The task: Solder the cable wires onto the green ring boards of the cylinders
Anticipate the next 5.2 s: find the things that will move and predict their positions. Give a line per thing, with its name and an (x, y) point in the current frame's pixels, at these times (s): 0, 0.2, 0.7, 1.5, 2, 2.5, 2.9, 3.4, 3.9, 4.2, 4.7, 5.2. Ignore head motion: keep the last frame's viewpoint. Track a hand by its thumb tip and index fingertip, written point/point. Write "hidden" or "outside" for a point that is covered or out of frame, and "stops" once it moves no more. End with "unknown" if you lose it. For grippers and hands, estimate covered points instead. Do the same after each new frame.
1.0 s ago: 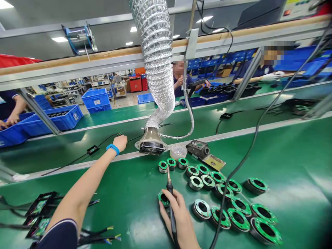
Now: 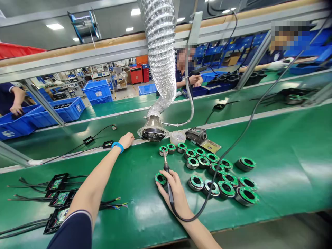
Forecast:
soldering iron: (169, 181) (169, 183) (172, 183) (175, 189) (188, 197) (195, 209) (195, 208) (199, 209) (196, 204) (195, 205) (195, 204) (198, 204)
cylinder with green ring board: (160, 179) (163, 177) (163, 176) (163, 177) (164, 178) (163, 176) (163, 176) (164, 176) stops
black box with cables: (108, 145) (106, 151) (114, 178) (116, 179) (115, 176) stops
left hand: (135, 139)/(134, 139) (133, 149)/(133, 150) (156, 185)/(158, 182) (161, 187)/(156, 191) (160, 176)/(159, 181) stops
right hand: (160, 181)/(160, 172) (161, 180)/(160, 170) (163, 182)/(162, 173) (161, 186)/(166, 180) (180, 188)/(176, 180) (184, 195)/(177, 192) (184, 194)/(177, 192) (188, 196)/(181, 191) (184, 192)/(178, 189) (185, 192)/(177, 190) (183, 191)/(176, 188) (188, 191)/(180, 187)

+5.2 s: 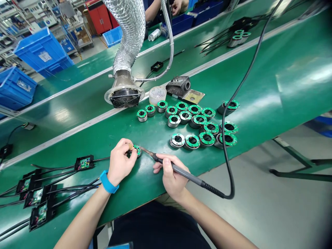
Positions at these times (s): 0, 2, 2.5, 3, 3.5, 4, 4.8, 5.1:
soldering iron: (175, 168) (140, 117) (139, 121) (137, 147) (143, 145) (144, 147) (145, 157) (149, 159)
cylinder with green ring board: (136, 151) hidden (41, 117) stops
black box with cables: (84, 163) (67, 103) (47, 107) (13, 129) stops
cylinder with green ring board: (142, 116) (137, 115) (135, 117) (133, 145) (135, 145) (135, 149) (137, 160) (139, 161)
black box with cables: (157, 66) (157, 66) (112, 88) (61, 114) (0, 143) (59, 165) (76, 165) (81, 163)
left hand: (135, 149)/(135, 155) (107, 88)/(105, 87) (80, 108)/(76, 106) (79, 120)/(77, 116) (82, 113)/(83, 118) (112, 151)/(116, 149) (123, 161)/(125, 161) (131, 162)/(132, 166)
right hand: (164, 158)/(157, 156) (138, 117)/(136, 108) (136, 121)/(135, 111) (134, 150)/(129, 139) (135, 151)/(133, 140) (136, 154)/(135, 144) (133, 164)/(135, 153) (138, 167)/(138, 155)

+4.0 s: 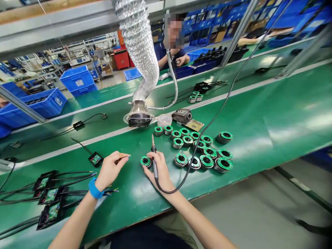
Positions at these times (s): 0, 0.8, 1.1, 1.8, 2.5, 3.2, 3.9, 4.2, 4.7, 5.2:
soldering iron: (155, 160) (154, 169) (158, 171) (187, 186) (185, 185) (186, 183) (186, 183) (186, 184) (187, 184) (189, 185)
cylinder with green ring board: (146, 162) (146, 171) (148, 172) stops
black box with cables: (95, 159) (102, 163) (103, 163) (105, 162) (107, 162) stops
left hand: (128, 158)/(130, 158) (136, 168)/(138, 169) (143, 170)/(143, 174) (146, 171)/(146, 175) (147, 170)/(147, 173) stops
right hand: (147, 166)/(147, 156) (143, 174)/(146, 164) (148, 178)/(149, 166) (178, 177)/(171, 176) (175, 177)/(169, 180) (176, 174)/(170, 178) (177, 176)/(170, 179) (177, 176)/(170, 179) (178, 176)/(171, 180) (180, 177)/(172, 179)

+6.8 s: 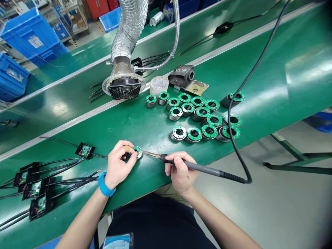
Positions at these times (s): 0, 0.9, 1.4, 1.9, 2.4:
soldering iron: (186, 165) (175, 170) (176, 167) (176, 166) (172, 161)
black box with cables: (85, 151) (79, 153) stops
right hand: (175, 156)/(166, 159) (164, 162)/(157, 164) (164, 159)/(156, 161) (164, 156)/(157, 160) (161, 154)/(155, 151)

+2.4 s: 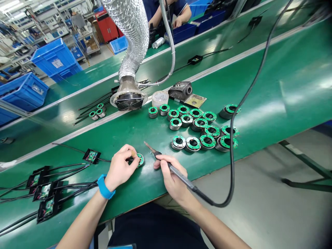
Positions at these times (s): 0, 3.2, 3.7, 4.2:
soldering iron: (172, 168) hidden hidden (150, 151)
cylinder with green ring board: (140, 160) hidden outside outside
black box with cables: (91, 156) outside stops
cylinder with green ring board: hidden (127, 147) (138, 153) (138, 153)
cylinder with green ring board: hidden (127, 138) (143, 138) (143, 138)
bunch of black boxes with cables: (115, 92) (115, 92) (69, 120) (52, 124)
left hand: (139, 157)/(136, 164) (133, 151)/(132, 133) (97, 113)/(91, 105) (80, 121)/(79, 124)

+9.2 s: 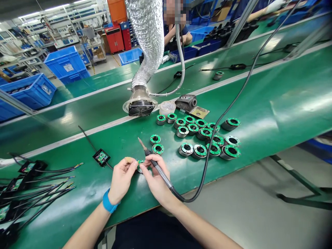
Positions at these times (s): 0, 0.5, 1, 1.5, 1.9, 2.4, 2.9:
soldering iron: (157, 167) (153, 166) (169, 166) (182, 190) (187, 189) (184, 184) (186, 184)
black box with cables: (101, 158) (94, 157) (98, 156) (100, 155) stops
left hand: (139, 161)/(138, 164) (135, 165)/(136, 167) (142, 166)/(142, 169) stops
right hand: (143, 164)/(146, 159) (144, 173)/(140, 161) (156, 165)/(155, 157) (170, 181)/(166, 180) (173, 180)/(170, 178) (170, 177)/(167, 176) (173, 177)/(170, 176)

